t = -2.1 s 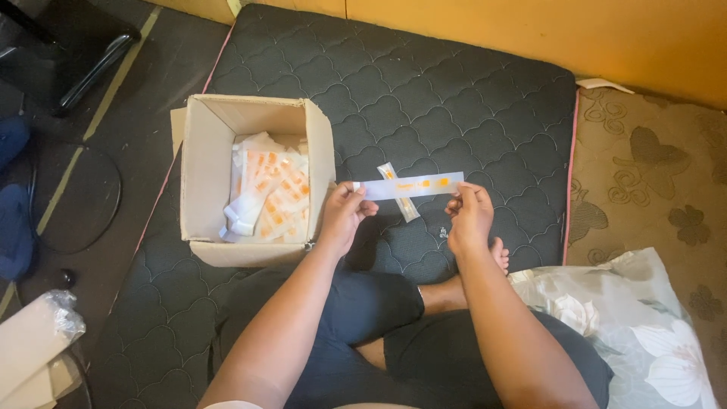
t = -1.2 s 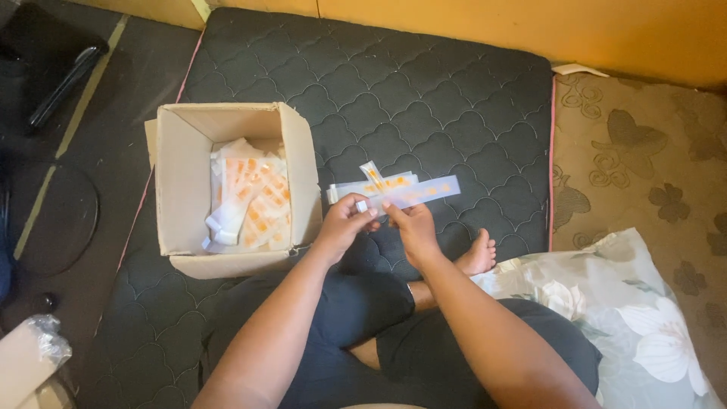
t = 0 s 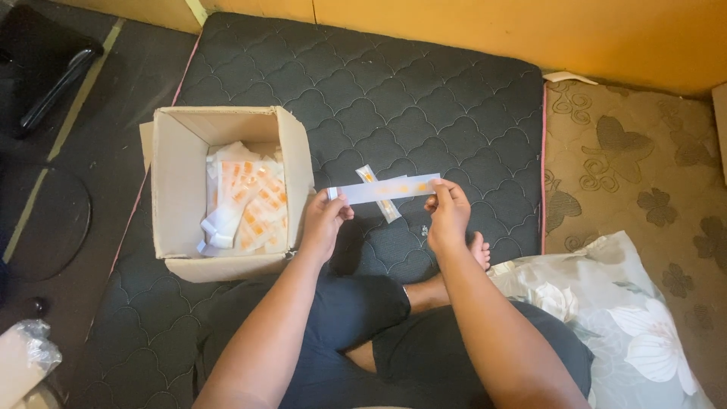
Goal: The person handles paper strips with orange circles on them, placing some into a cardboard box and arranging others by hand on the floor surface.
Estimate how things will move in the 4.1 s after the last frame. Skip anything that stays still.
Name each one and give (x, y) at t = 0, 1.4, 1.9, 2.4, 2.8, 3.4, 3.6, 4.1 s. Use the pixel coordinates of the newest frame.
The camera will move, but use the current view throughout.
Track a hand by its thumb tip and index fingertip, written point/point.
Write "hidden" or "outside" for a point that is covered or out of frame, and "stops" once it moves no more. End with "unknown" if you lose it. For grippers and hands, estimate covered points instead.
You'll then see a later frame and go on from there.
translucent strip with orange circles: (384, 190) (371, 193) (379, 223) (366, 224) (357, 223) stops
left hand: (346, 196)/(347, 195) (346, 193)/(347, 192) (374, 212)/(370, 213) (352, 199)/(352, 200) (343, 195)/(343, 196) stops
right hand: (435, 184)/(434, 182) (393, 196)/(404, 170) (377, 210)/(377, 215) (366, 231)/(367, 234) (368, 275)/(362, 266) (368, 276)/(365, 270) (367, 276)/(363, 270) (365, 276)/(355, 265)

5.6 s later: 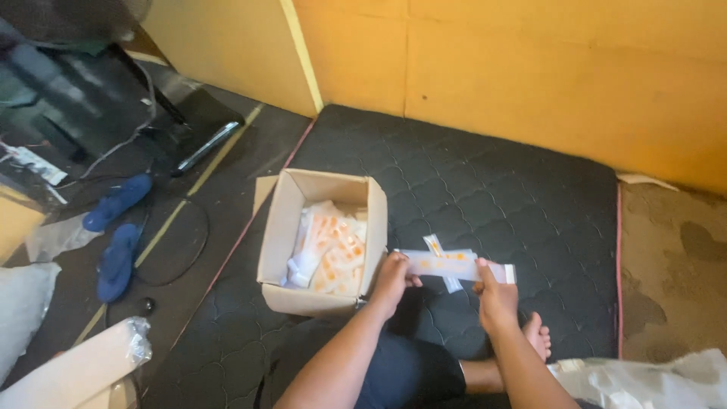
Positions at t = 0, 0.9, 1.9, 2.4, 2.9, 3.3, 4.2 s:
translucent strip with orange circles: (457, 268) (456, 268) (453, 262) (435, 273) (445, 280) (444, 282) (428, 267)
left hand: (406, 261)/(409, 263) (408, 261)/(413, 261) (406, 255)/(409, 256) (423, 266)/(423, 264) (431, 275)/(431, 276) (432, 275)/(432, 277) (414, 222)/(420, 222)
right hand: (478, 263)/(481, 264) (492, 263)/(490, 267) (500, 265)/(492, 269) (439, 277)/(447, 268) (448, 274)/(445, 284) (446, 275)/(444, 285) (427, 304)/(423, 304)

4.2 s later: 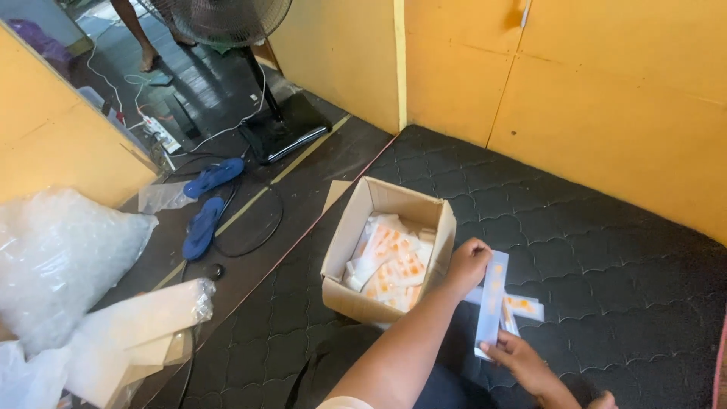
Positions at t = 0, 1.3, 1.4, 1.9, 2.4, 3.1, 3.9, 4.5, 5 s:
translucent strip with orange circles: (492, 304) (529, 320) (535, 319) (517, 310) (513, 305) (510, 299) (526, 322) (523, 311) (517, 308)
left hand: (486, 254)/(492, 256) (483, 319)/(481, 317) (480, 317)/(482, 315) (465, 300)/(468, 297) (464, 293)/(470, 295) (474, 300)/(476, 300) (496, 325)/(498, 317) (475, 310)/(480, 305) (470, 302)/(473, 303)
right hand: (482, 343)/(477, 342) (512, 318)/(507, 327) (536, 316)/(536, 325) (571, 319)/(571, 319) (571, 318)/(573, 318) (569, 325)/(556, 327) (498, 318)/(495, 320) (548, 315)/(551, 321) (578, 323)/(573, 319)

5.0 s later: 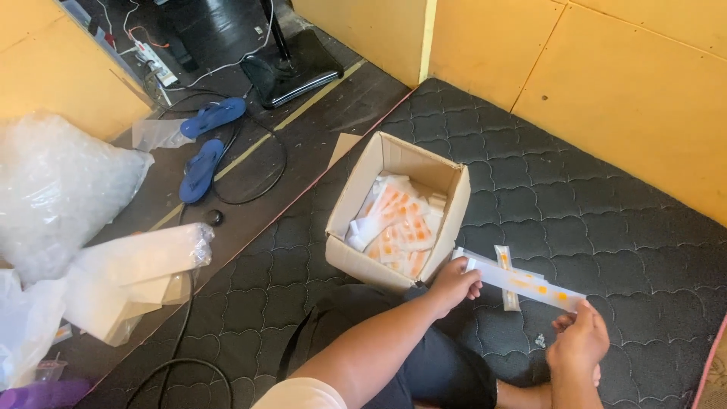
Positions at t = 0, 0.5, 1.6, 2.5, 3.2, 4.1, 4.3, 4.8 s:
translucent strip with orange circles: (525, 285) (524, 282) (518, 275) (511, 297) (487, 303) (544, 290) (535, 291) (529, 293)
left hand: (478, 274)/(482, 276) (478, 267)/(478, 274) (488, 267)/(490, 273) (503, 287)/(497, 293) (477, 261)/(477, 270) (500, 295)/(500, 294) (500, 293)/(499, 293) (494, 289)/(494, 297)
right hand: (584, 306)/(580, 301) (582, 305)/(576, 302) (578, 299)/(580, 296) (513, 288)/(508, 297) (482, 352)/(472, 339) (509, 296)/(513, 291) (503, 296)/(508, 289) (537, 295)/(535, 291)

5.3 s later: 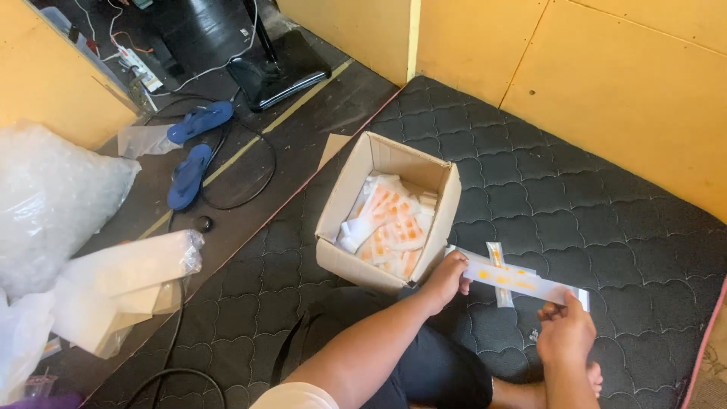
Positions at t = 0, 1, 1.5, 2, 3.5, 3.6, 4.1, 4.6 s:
translucent strip with orange circles: (526, 284) (521, 282) (520, 278) (505, 268) (487, 294) (481, 301) (479, 309) (476, 308)
left hand: (463, 262)/(469, 268) (463, 260)/(469, 263) (463, 262)/(468, 263) (461, 259)/(467, 261) (482, 270)/(480, 274) (478, 266)/(476, 270) (468, 261)/(472, 262) (468, 253)/(471, 259)
right hand: (568, 296)/(566, 298) (570, 299)/(569, 300) (572, 294)/(576, 300) (574, 297)/(576, 290) (480, 301)/(475, 297) (473, 310)/(471, 308) (477, 348)/(467, 333) (477, 349)/(470, 340)

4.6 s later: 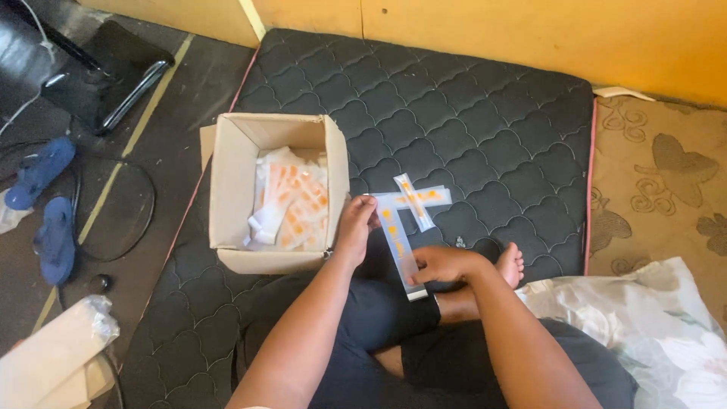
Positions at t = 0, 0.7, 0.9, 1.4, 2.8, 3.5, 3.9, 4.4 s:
translucent strip with orange circles: (399, 247) (399, 241) (428, 212) (434, 212) (422, 202) stops
left hand: (374, 200)/(378, 204) (374, 199)/(385, 201) (385, 204)/(395, 210) (408, 223)/(406, 216) (382, 207)/(384, 205) (379, 205)/(381, 204) stops
right hand: (412, 283)/(406, 276) (400, 268)/(395, 264) (408, 221)/(410, 217) (410, 219)/(415, 211) (475, 200)/(472, 198) stops

